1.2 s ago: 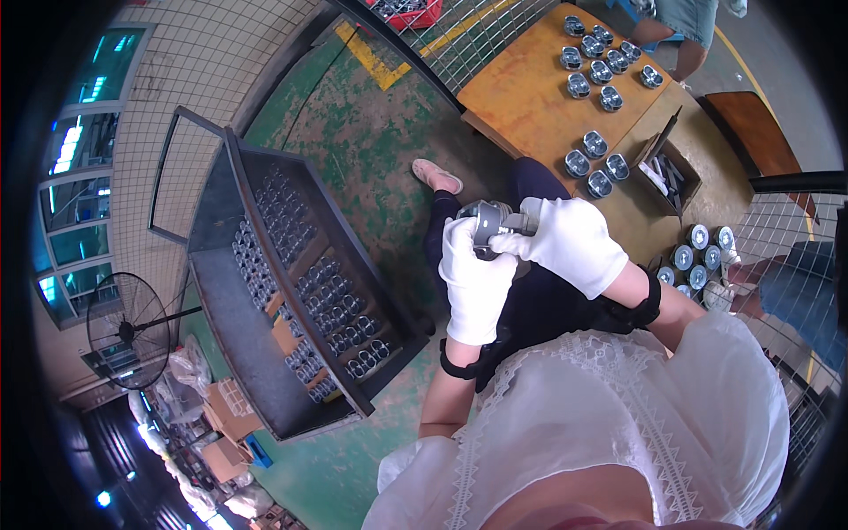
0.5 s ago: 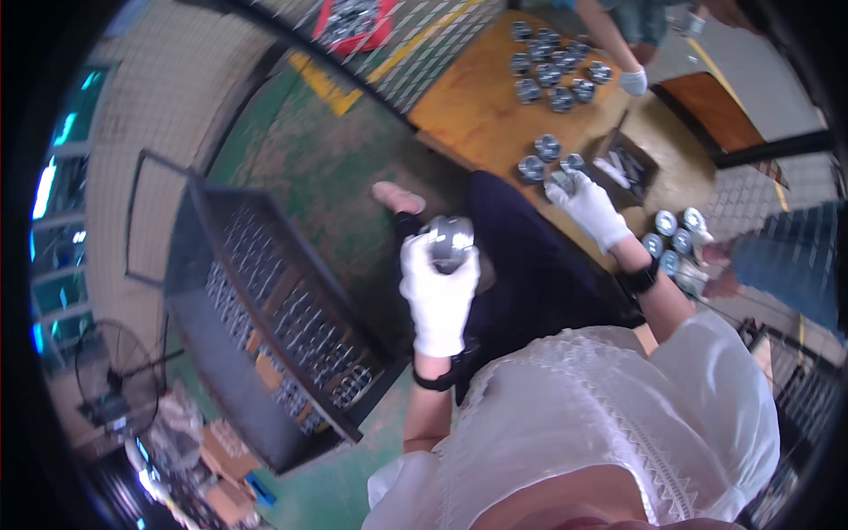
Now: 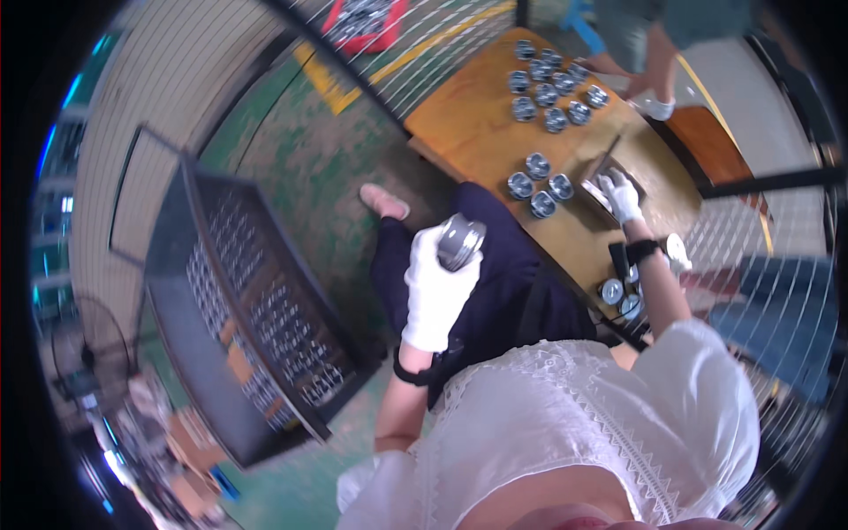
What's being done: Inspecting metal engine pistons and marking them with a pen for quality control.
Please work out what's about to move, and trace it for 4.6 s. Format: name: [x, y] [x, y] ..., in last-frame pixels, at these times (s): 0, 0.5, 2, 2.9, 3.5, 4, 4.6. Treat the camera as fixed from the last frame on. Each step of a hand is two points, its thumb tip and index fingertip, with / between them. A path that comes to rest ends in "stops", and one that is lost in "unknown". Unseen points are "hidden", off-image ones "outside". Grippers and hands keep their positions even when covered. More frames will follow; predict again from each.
grey metal piston: [460, 242] [451, 231] [464, 224] [474, 229] [428, 243] [453, 226] [453, 232]
thin flat metal gauge: hidden [480, 201] [484, 202] [499, 218] hidden hidden hidden
left hand: [478, 252]/[449, 227] [468, 244]/[437, 222] [480, 233]/[451, 216] [484, 239]/[462, 222] [445, 247]/[424, 236] [468, 232]/[444, 223] [470, 241]/[443, 225]
right hand: [601, 178]/[609, 168] [502, 174]/[484, 167] [491, 187]/[480, 188] [495, 216]/[498, 209] [614, 195]/[620, 196] [590, 194]/[606, 187] [535, 206]/[527, 205]

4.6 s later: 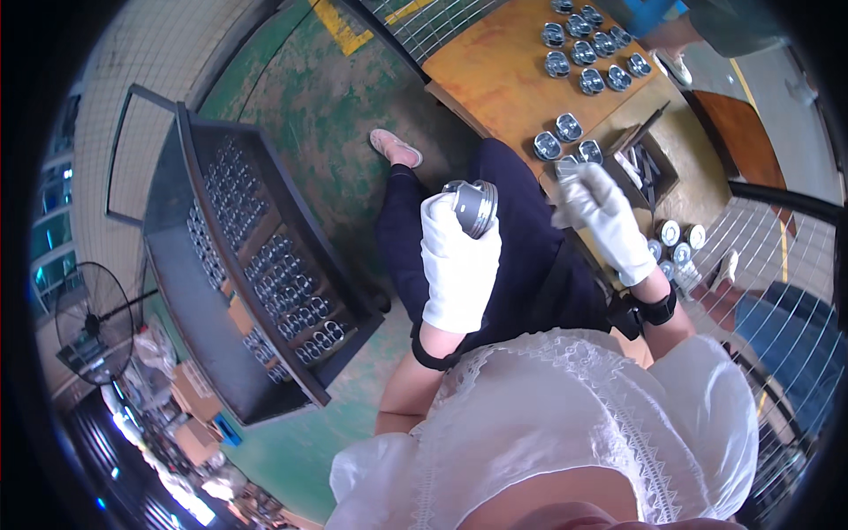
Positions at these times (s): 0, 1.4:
grey metal piston: [473, 207] [461, 225]
cylindrical metal plug gauge: [567, 170] [496, 228]
left hand: [491, 218]/[462, 198] [481, 247]/[455, 219]
right hand: [570, 186]/[560, 181] [478, 256]/[516, 232]

